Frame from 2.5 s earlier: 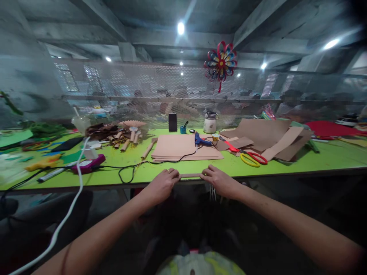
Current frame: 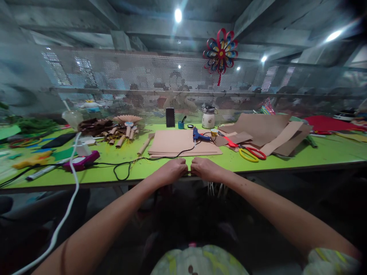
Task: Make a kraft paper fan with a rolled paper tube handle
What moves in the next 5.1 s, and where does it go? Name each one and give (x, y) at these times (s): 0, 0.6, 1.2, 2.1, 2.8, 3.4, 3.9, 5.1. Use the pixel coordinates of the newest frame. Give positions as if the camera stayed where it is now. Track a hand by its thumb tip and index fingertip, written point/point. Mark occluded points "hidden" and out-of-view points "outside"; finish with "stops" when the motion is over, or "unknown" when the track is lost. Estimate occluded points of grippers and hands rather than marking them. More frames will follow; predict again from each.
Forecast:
narrow folded kraft paper strip: (189, 172) (189, 174) (190, 173) (190, 171) (189, 171) (190, 172) (193, 166) (198, 174)
left hand: (187, 170)/(184, 175) (182, 170)/(180, 174) (185, 170)/(183, 174) (183, 170)/(181, 173) (182, 170)/(182, 174) (174, 173)/(181, 176) (182, 173)/(194, 164) (199, 176)/(199, 184)
right hand: (193, 171)/(195, 173) (197, 170)/(198, 172) (196, 170)/(196, 172) (197, 171)/(197, 171) (196, 170)/(195, 172) (206, 173)/(198, 175) (203, 169)/(201, 173) (199, 174)/(202, 176)

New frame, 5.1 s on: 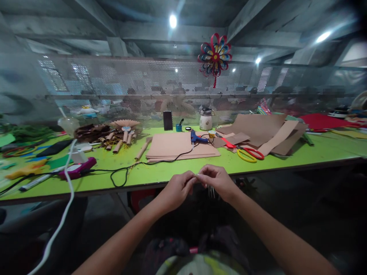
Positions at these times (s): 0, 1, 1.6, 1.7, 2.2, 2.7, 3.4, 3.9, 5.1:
narrow folded kraft paper strip: (196, 177) (201, 189) (203, 188) (202, 188) (175, 161) (171, 147) stops
small kraft paper sheet: (218, 142) (218, 142) (218, 142) (218, 142) (218, 142) (217, 139) (206, 133) (188, 160) (194, 162)
left hand: (197, 180)/(197, 187) (200, 194)/(202, 202) (199, 191)/(199, 201) (196, 190)/(196, 201) (181, 162)/(178, 170) (164, 142)/(162, 145) (167, 140)/(167, 144) (186, 150)/(187, 153) (188, 155)/(191, 152)
right hand: (197, 177)/(200, 179) (205, 184)/(206, 188) (216, 178)/(212, 185) (215, 178)/(212, 188) (221, 149)/(221, 157) (211, 145)/(215, 146) (211, 134)/(211, 138) (193, 154)/(195, 156) (200, 153)/(199, 150)

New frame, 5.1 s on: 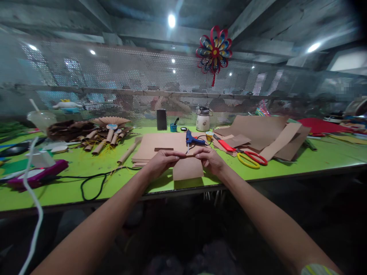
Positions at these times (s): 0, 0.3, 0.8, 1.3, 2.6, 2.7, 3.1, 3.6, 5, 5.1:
small kraft paper sheet: (188, 169) (185, 171) (187, 175) (189, 176) (189, 175) (189, 176) (190, 176) (190, 175) (192, 169) (191, 170)
left hand: (181, 160)/(185, 156) (184, 159)/(183, 160) (187, 163)/(186, 162) (186, 164)/(186, 165) (187, 164)/(183, 168) (188, 164)/(183, 168) (188, 165)/(185, 168) (187, 164)/(183, 168) (184, 160)/(179, 167) (186, 160)/(183, 166)
right hand: (196, 158)/(195, 154) (194, 161)/(193, 158) (192, 164)/(188, 158) (187, 164)/(187, 164) (189, 159)/(192, 162) (188, 160)/(190, 162) (187, 163)/(189, 164) (190, 161)/(193, 162) (194, 154)/(201, 162) (193, 154)/(198, 162)

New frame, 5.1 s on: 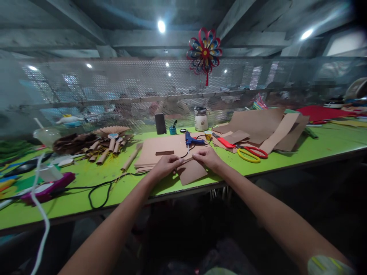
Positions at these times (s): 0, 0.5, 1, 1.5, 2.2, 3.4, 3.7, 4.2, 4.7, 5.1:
small kraft paper sheet: (192, 170) (185, 164) (191, 173) (189, 173) (188, 173) (188, 174) (187, 174) (189, 174) (189, 174) (187, 177)
left hand: (186, 161)/(183, 167) (180, 156)/(183, 158) (186, 182)/(186, 186) (183, 181)/(183, 184) (182, 181)/(180, 183) (179, 182)/(186, 185) (175, 185)/(185, 185) (178, 185)/(178, 190) (185, 185)/(189, 183) (180, 170)/(180, 176)
right hand: (192, 155)/(198, 161) (189, 154)/(187, 157) (198, 181)/(197, 185) (198, 177)/(198, 180) (199, 178)/(199, 178) (202, 178)/(191, 182) (208, 180)/(197, 184) (201, 180)/(202, 183) (197, 181)/(196, 183) (196, 168)/(195, 173)

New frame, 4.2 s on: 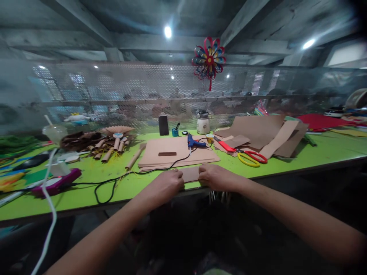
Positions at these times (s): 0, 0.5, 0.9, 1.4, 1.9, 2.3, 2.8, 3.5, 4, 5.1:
small kraft paper sheet: (190, 175) (191, 176) (189, 177) (189, 187) (188, 187) (189, 185) (190, 187) (192, 188) (193, 188) (192, 175)
left hand: (180, 185)/(180, 190) (186, 185)/(191, 183) (183, 170)/(183, 176) (186, 177)/(186, 179) (188, 177)/(187, 180) (181, 178)/(180, 184) (179, 183)/(181, 185) (193, 174)/(182, 182) (192, 177)/(187, 185) (177, 162)/(176, 166)
right hand: (202, 181)/(203, 185) (198, 183)/(197, 184) (198, 169)/(197, 174) (196, 176)/(193, 179) (192, 177)/(194, 179) (199, 178)/(199, 180) (202, 181)/(200, 182) (201, 179)/(201, 183) (201, 177)/(196, 172) (201, 174)/(203, 176)

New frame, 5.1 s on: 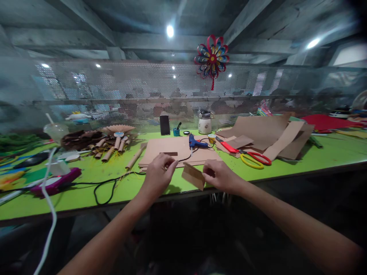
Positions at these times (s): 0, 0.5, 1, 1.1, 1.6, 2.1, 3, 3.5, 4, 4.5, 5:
small kraft paper sheet: (194, 176) (191, 190) (194, 189) (193, 187) (192, 185) (190, 184) (189, 186) (187, 186) (194, 190) (195, 191) (192, 193)
left hand: (179, 162)/(178, 166) (199, 177)/(195, 185) (190, 177)/(189, 183) (189, 176)/(188, 181) (187, 177)/(188, 180) (184, 177)/(182, 181) (181, 181)/(180, 183) (179, 182)/(184, 183) (195, 177)/(185, 184) (193, 180)/(188, 188) (192, 185)/(191, 187)
right hand: (204, 175)/(206, 177) (193, 185)/(193, 186) (199, 177)/(196, 181) (197, 177)/(194, 179) (196, 176)/(195, 179) (197, 177)/(198, 180) (198, 179)/(197, 181) (197, 185)/(198, 183) (203, 180)/(203, 184) (204, 180)/(196, 175) (196, 182)/(198, 188)

